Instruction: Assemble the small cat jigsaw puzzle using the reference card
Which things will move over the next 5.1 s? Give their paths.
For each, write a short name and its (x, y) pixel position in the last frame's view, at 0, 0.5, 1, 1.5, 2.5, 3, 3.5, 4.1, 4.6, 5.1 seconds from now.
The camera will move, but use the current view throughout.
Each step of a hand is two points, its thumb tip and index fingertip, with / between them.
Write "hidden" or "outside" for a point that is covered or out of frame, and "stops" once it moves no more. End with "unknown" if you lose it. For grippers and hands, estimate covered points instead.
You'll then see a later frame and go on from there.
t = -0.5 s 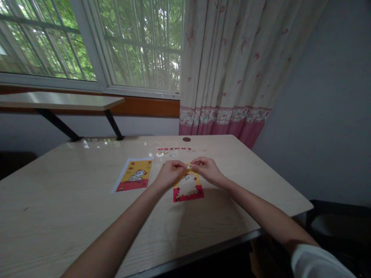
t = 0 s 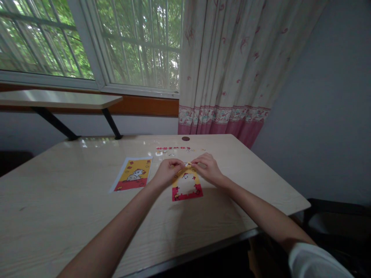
yellow and white puzzle piece: (188, 165) (191, 170) (191, 175) stops
left hand: (185, 166)/(185, 168) (177, 166)/(180, 168) (176, 175)/(187, 175) (181, 176)/(189, 176) (180, 177)/(189, 177) (167, 177)/(176, 176) (166, 178)/(175, 177) (166, 179)/(176, 178) (167, 180)/(177, 180) (168, 181)/(176, 183)
right hand: (192, 165)/(192, 164) (194, 170)/(195, 169) (193, 175)/(195, 175) (195, 175)/(195, 174) (194, 176)/(194, 176) (195, 174)/(191, 173) (195, 175)/(189, 175) (198, 174)/(192, 176) stops

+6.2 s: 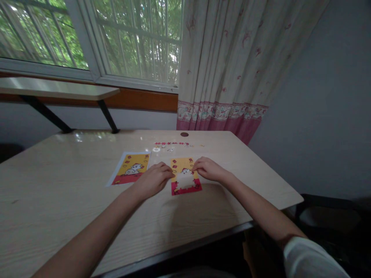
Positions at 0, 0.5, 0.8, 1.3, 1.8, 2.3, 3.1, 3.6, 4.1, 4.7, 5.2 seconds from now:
white puzzle piece with dark markings: (172, 150) (172, 150) (171, 149) (172, 149) (185, 165) (184, 167) (183, 171) (181, 167) (182, 165) (185, 173) (184, 173)
left hand: (169, 177)/(175, 179) (169, 177)/(175, 178) (170, 177)/(175, 179) (170, 177)/(176, 178) (177, 169)/(180, 170) (179, 169)/(181, 171) (183, 171)/(182, 169) (180, 164)/(178, 163) unknown
right hand: (197, 169)/(191, 172) (178, 152)/(176, 151) (170, 151)/(169, 150) (173, 153)/(171, 151) (186, 166)/(187, 162) (187, 167)/(187, 164) (184, 171)/(186, 172) (183, 169)/(184, 167) (186, 167)/(186, 167) (188, 175)/(188, 175) (189, 174)/(188, 174)

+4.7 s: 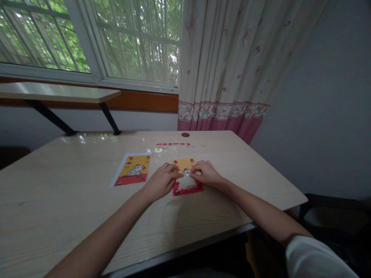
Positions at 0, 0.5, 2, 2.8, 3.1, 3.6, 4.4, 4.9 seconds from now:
white puzzle piece with black stripes: (165, 149) (165, 149) (165, 150) (168, 152) (168, 155) (182, 164) (188, 168) (187, 164)
left hand: (174, 178)/(184, 176) (174, 178)/(184, 176) (162, 152)/(164, 149) (168, 154)/(167, 155) (167, 157)/(168, 157) (182, 165)/(181, 161) (188, 169)/(187, 165) (189, 167)/(186, 163)
right hand: (190, 175)/(190, 175) (190, 175)/(190, 174) (200, 165)/(197, 165) (198, 166)/(196, 166) (197, 164)/(194, 165) (189, 168)/(188, 166) (190, 165)/(189, 166) (190, 167)/(190, 163)

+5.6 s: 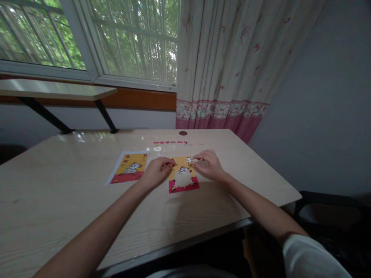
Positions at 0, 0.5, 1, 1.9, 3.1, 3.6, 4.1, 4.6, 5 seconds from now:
white puzzle piece with black stripes: (190, 161) (188, 170) stops
left hand: (170, 165)/(175, 165) (172, 169)/(180, 169) (176, 173)/(187, 172) (178, 175)/(188, 173) (172, 173)/(170, 164) stops
right hand: (193, 163)/(193, 160) (190, 171)/(190, 168) (190, 174)/(190, 170) (191, 172)/(191, 173) (192, 169)/(191, 163) (191, 169)/(190, 163) (194, 164)/(193, 160) (200, 147)/(199, 143) (199, 148)/(196, 147)

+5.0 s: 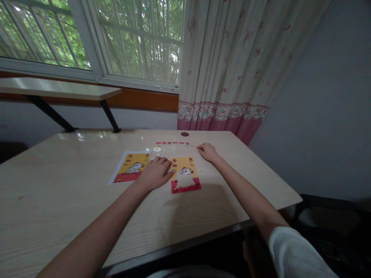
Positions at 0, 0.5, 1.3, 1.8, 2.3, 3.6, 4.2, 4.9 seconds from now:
glossy white and yellow puzzle piece: (147, 149) (147, 149) (155, 147) (159, 147) (175, 159) (180, 174) stops
left hand: (174, 171)/(172, 166) (172, 169)/(172, 166) (154, 146)/(154, 145) (160, 148)/(159, 148) (174, 159)/(176, 156) (169, 168)/(173, 170) (170, 177)/(181, 179) (168, 171)/(177, 172)
right hand: (200, 149)/(197, 148) (199, 150)/(197, 148) (199, 150)/(198, 148) (199, 150)/(198, 148) (191, 160)/(187, 157) (181, 176)/(181, 172) (181, 176)/(181, 172) (194, 167)/(191, 161)

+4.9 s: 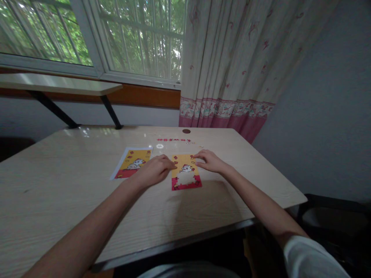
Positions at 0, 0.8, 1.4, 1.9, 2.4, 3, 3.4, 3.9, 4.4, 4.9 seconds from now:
mostly yellow puzzle piece: (201, 147) (201, 147) (202, 147) (203, 151) (201, 152) (187, 158) (186, 156) (188, 157) (195, 170) (194, 171)
left hand: (169, 168)/(178, 169) (174, 169)/(176, 163) (174, 169)/(176, 163) (174, 169)/(176, 163) (174, 169)/(177, 163) (183, 161)/(183, 163) (180, 159)/(180, 161) (180, 160)/(181, 162) (183, 176)/(189, 172) (184, 177)/(190, 173)
right hand: (195, 164)/(193, 158) (197, 159)/(195, 157) (203, 152)/(202, 148) (203, 153)/(203, 152) (202, 154)/(199, 153) (187, 159)/(190, 158) (191, 157)/(190, 156) (192, 159)/(192, 158) (195, 171)/(195, 171) (196, 171)/(196, 171)

